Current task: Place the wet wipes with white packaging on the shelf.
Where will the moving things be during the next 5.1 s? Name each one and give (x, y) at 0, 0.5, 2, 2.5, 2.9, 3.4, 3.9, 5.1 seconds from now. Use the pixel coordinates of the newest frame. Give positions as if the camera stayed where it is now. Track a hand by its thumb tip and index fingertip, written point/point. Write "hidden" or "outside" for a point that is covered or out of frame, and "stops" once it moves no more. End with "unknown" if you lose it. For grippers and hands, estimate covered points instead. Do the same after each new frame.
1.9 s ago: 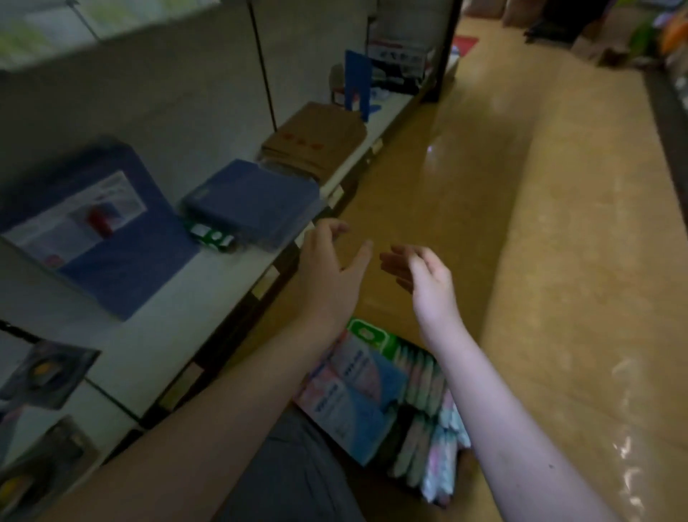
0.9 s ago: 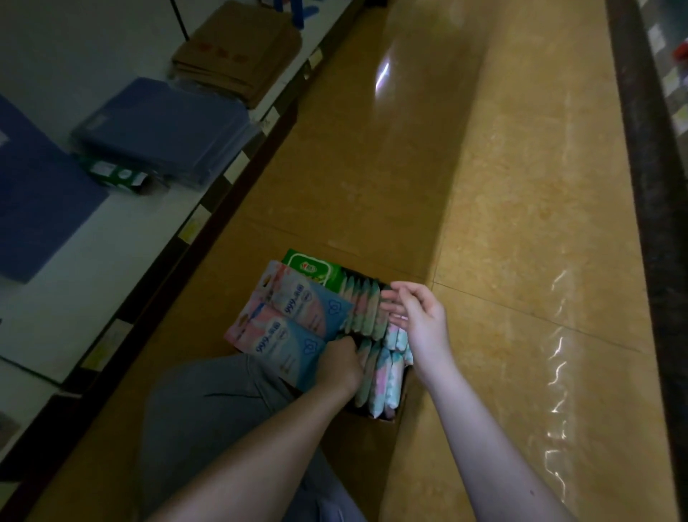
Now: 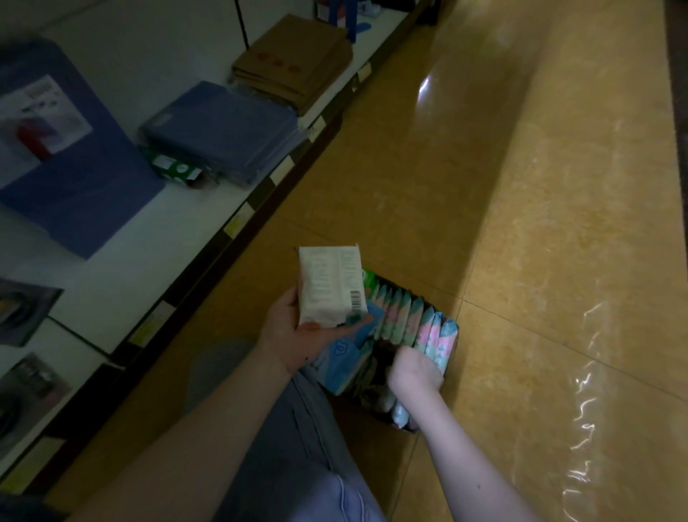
white wet wipes pack with red cross: (389, 396) (384, 308) outside hidden outside outside hidden hidden
right hand: (406, 367)/(398, 367) (398, 289)/(409, 284) outside unknown

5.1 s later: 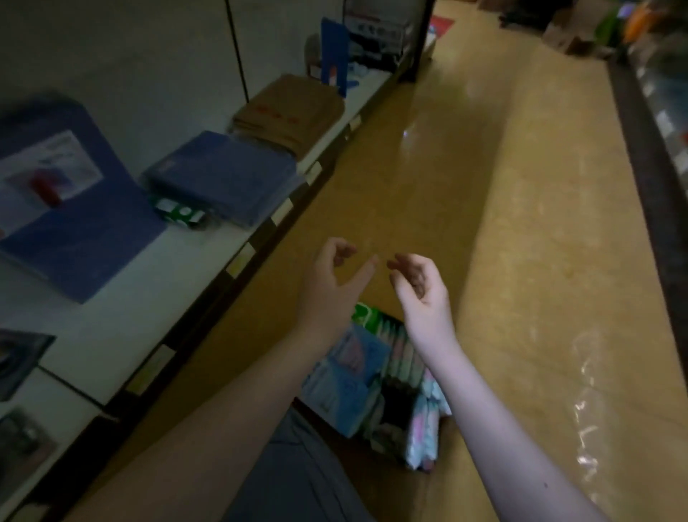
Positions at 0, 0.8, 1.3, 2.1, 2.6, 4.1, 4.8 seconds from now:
white wet wipes pack with red cross: (416, 436) (421, 437) (399, 349) (391, 338) (341, 305) hidden hidden
white wet wipes pack with red cross: (430, 436) (430, 436) (430, 436) (429, 384) (379, 306) outside outside
left hand: (375, 254)/(362, 253) (422, 408)/(409, 410) (372, 321)/(393, 325) (374, 315)/(402, 331) (338, 273)/(353, 289) outside unknown
right hand: (391, 268)/(391, 256) (453, 349)/(451, 343) (442, 388)/(446, 389) (421, 372)/(426, 377) (389, 284)/(379, 284) outside outside

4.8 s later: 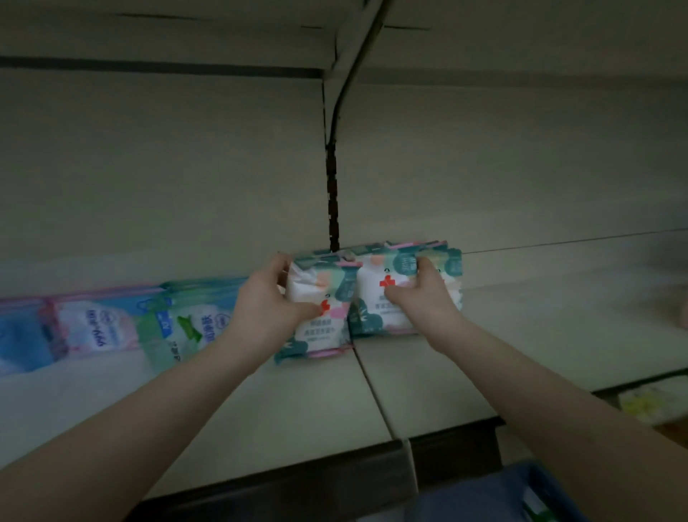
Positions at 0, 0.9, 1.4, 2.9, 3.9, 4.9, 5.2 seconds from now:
white wet wipes pack with red cross: (320, 309) (321, 314) (293, 306) stops
white wet wipes pack with red cross: (385, 293) (370, 300) stops
left hand: (327, 303)/(308, 279) (304, 341)/(296, 279) (546, 412)/(493, 353) unknown
right hand: (384, 285)/(394, 266) (375, 295)/(412, 266) (599, 419)/(602, 379) unknown

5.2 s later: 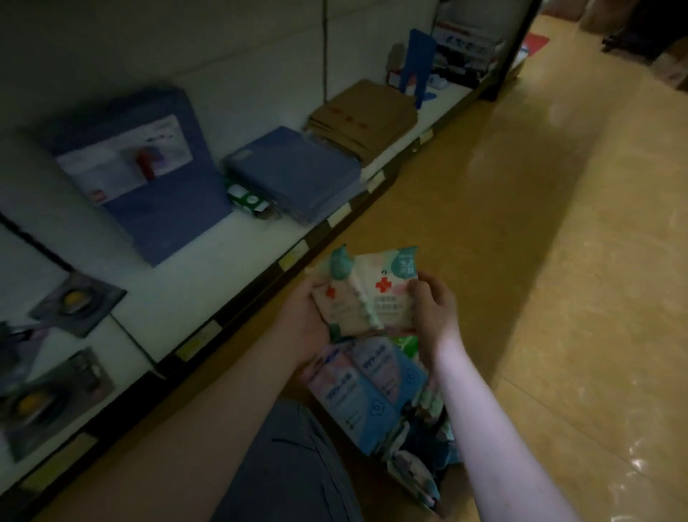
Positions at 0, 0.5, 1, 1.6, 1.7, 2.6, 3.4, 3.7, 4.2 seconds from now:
white wet wipes pack with red cross: (342, 296) (199, 224) outside outside outside outside outside stops
white wet wipes pack with red cross: (387, 291) (266, 210) outside outside outside outside outside stops
left hand: (334, 276)/(354, 274) (179, 189)/(192, 190) outside unknown
right hand: (413, 276)/(403, 271) (261, 173)/(247, 183) outside outside outside outside outside (167, 7)/outside (410, 240)/(425, 227)

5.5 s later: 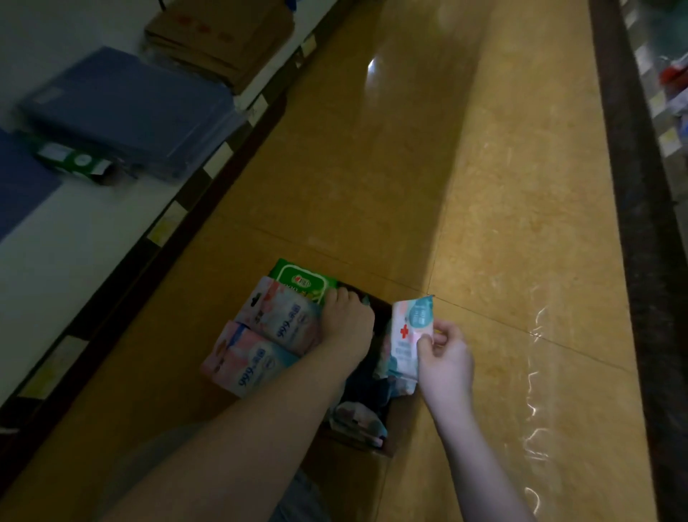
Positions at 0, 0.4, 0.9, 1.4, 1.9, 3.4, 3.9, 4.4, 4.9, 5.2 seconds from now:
white wet wipes pack with red cross: hidden (374, 309) (345, 273) (252, 260) (62, 209) hidden hidden hidden hidden hidden
white wet wipes pack with red cross: (411, 337) (412, 329) (388, 282) (304, 257) (167, 193) hidden hidden hidden hidden hidden
left hand: (366, 320)/(357, 308) (381, 310)/(370, 302) (344, 255)/(349, 250) (236, 229)/(279, 240) (39, 169)/(36, 167) unknown
right hand: (424, 332)/(428, 319) (432, 324)/(434, 312) (401, 270)/(399, 269) (321, 227)/(312, 221) (102, 166)/(113, 134) unknown

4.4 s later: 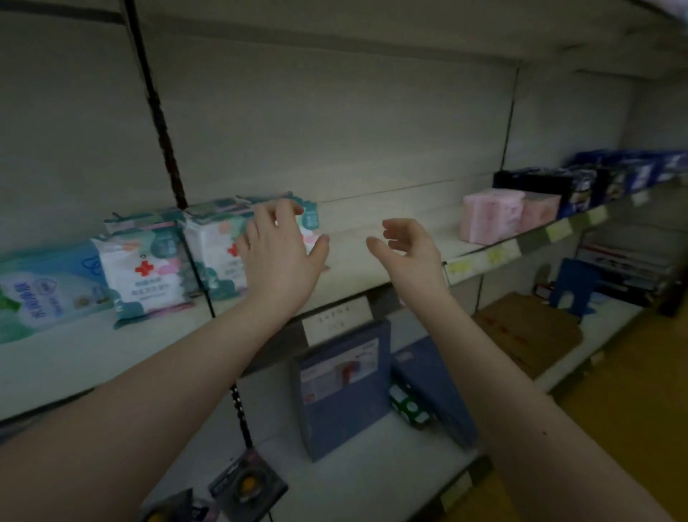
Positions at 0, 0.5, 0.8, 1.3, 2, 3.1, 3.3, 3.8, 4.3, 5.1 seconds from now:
white wet wipes pack with red cross: hidden hidden hidden outside outside outside outside outside (477, 446) (214, 280)
white wet wipes pack with red cross: hidden hidden hidden hidden outside outside outside outside (533, 448) (315, 280)
left hand: (323, 234)/(295, 211) (577, 409)/(546, 386) outside outside outside outside outside outside (470, 427)/(449, 409) (213, 266)/(187, 255)
right hand: (369, 235)/(383, 219) (590, 413)/(585, 405) outside outside outside outside outside outside (535, 436)/(531, 422) (312, 275)/(320, 262)

